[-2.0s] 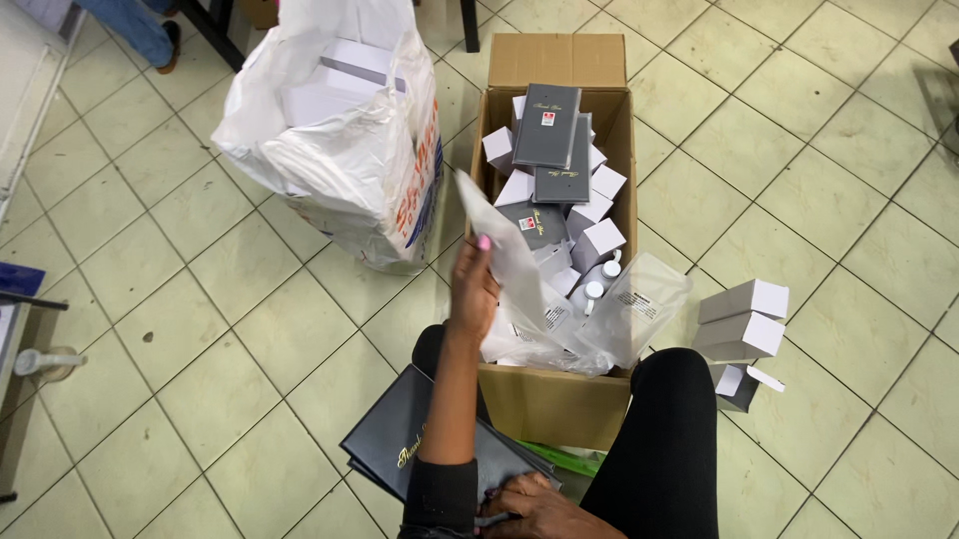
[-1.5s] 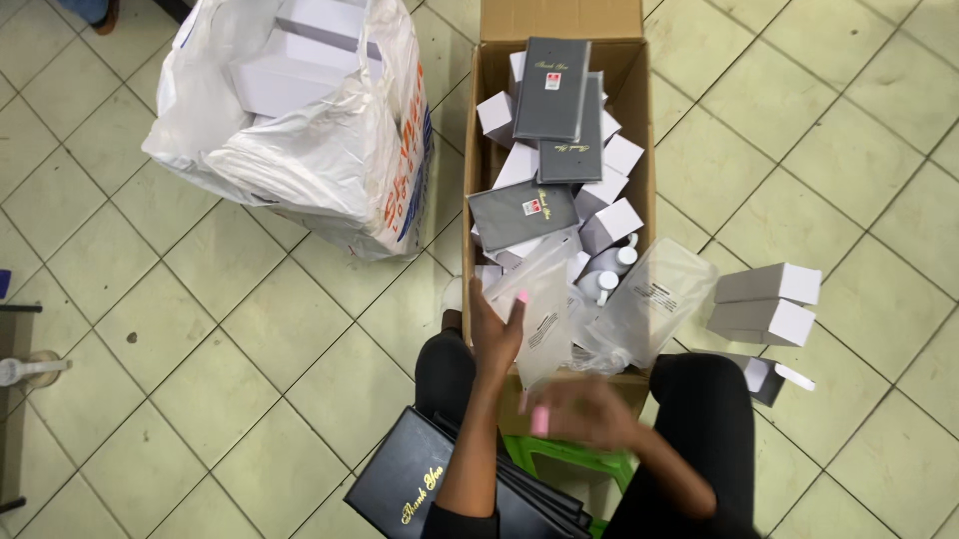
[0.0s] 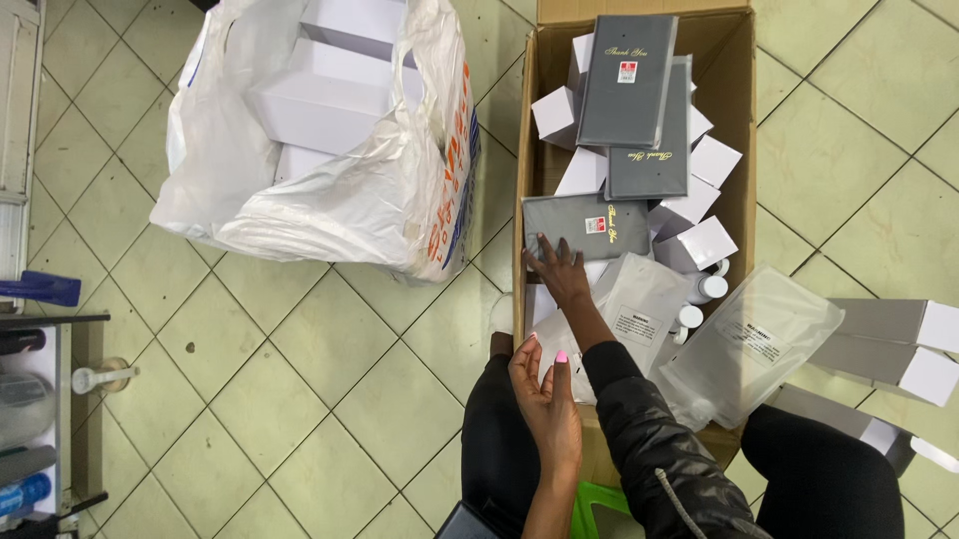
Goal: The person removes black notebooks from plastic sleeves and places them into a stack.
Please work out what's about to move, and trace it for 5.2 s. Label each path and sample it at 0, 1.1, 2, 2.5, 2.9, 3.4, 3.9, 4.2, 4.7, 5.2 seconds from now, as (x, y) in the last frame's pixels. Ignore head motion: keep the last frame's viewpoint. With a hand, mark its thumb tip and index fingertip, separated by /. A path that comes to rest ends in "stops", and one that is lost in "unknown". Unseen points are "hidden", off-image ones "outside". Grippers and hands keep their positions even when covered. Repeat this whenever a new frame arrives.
black Thank You notebook: (586, 228) (689, 347) (600, 327) (602, 340) (579, 358) (581, 319) (577, 338) (562, 325) (597, 363) (552, 317)
clear plastic sleeve: (586, 228) (692, 347) (601, 330) (603, 343) (582, 361) (584, 324) (581, 344) (569, 333) (600, 367) (560, 324)
left hand: (558, 357)/(536, 341) (616, 359)/(605, 356) (608, 358)/(563, 312) (613, 358)/(565, 313) (570, 345)/(535, 327) (595, 346)/(544, 310) (571, 346)/(533, 320) (569, 343)/(521, 313) (588, 356)/(556, 329) (555, 342)/(504, 314)
right hand: (555, 273)/(526, 250) (810, 381)/(828, 368) (698, 390)/(701, 373) (718, 397)/(717, 406) (695, 438)/(688, 442) (674, 385)/(664, 409) (672, 450)/(672, 467) (645, 407)/(639, 434) (648, 483)/(668, 503) (608, 420)/(611, 448)

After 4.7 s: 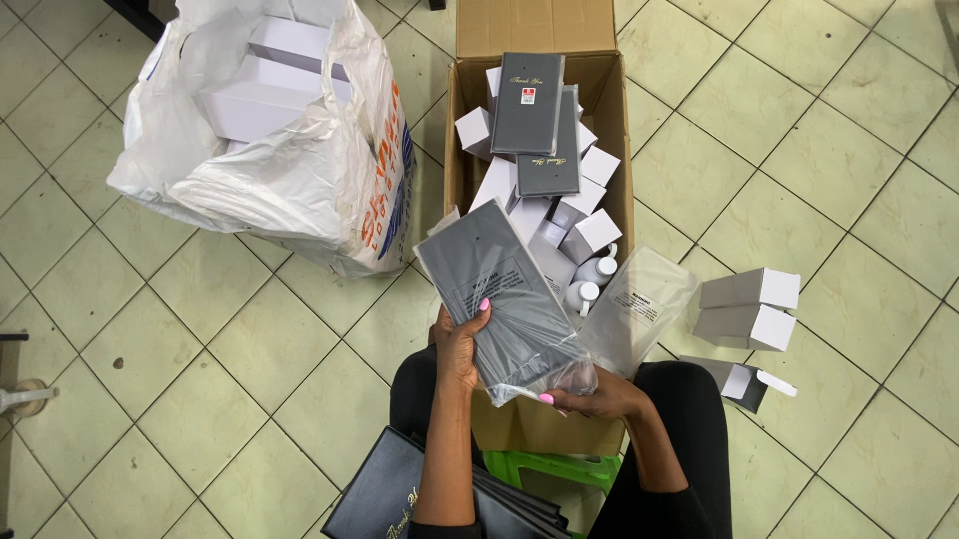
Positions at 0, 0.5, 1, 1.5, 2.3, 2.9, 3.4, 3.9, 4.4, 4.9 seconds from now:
black Thank You notebook: (498, 299) (463, 269) (482, 288) (461, 274) (493, 282) (541, 329) (552, 325) (705, 287) (511, 417) (440, 506)
clear plastic sleeve: (502, 305) (471, 276) (491, 298) (467, 279) (494, 285) (542, 329) (543, 324) (475, 288) (494, 296) (494, 296)
left hand: (493, 299)/(469, 283) (466, 288)/(425, 271) (471, 287)/(450, 276) (455, 287)/(422, 275) (496, 302)/(471, 275) (418, 296)/(418, 295) (443, 299)/(446, 293) (425, 303)/(417, 297) (414, 288)/(428, 277) (321, 390)/(341, 361)
right hand: (543, 395)/(560, 411) (515, 357)/(519, 381) (531, 396)/(546, 412) (545, 347)/(547, 341) (554, 342)/(563, 321) (608, 354)/(613, 323) (627, 330)/(631, 311) (759, 312)/(759, 324) (580, 514)/(563, 497) outside

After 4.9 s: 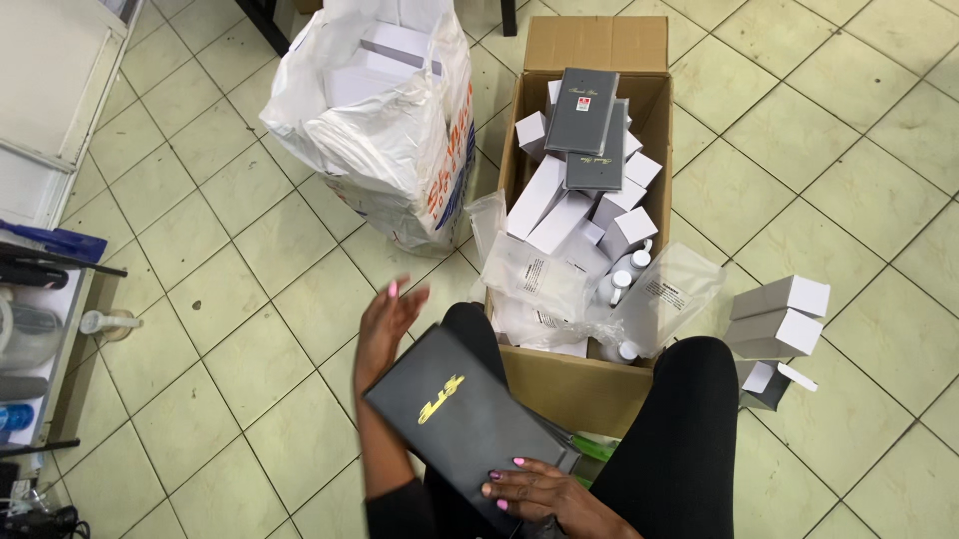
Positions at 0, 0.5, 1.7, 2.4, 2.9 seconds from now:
black Thank You notebook: (468, 427) (462, 440) (438, 415) stops
black notebook in plastic sleeve: (596, 160) (596, 160) (605, 144) (656, 310) (612, 321)
left hand: (392, 289)/(407, 278) (484, 240)/(474, 216) (556, 268)/(549, 266) (593, 307)/(606, 286) (581, 283)/(591, 290)
right hand: (528, 516)/(491, 506) (510, 516)/(477, 507) (610, 181)/(609, 187) (723, 324)/(700, 322) (633, 319)/(635, 308)

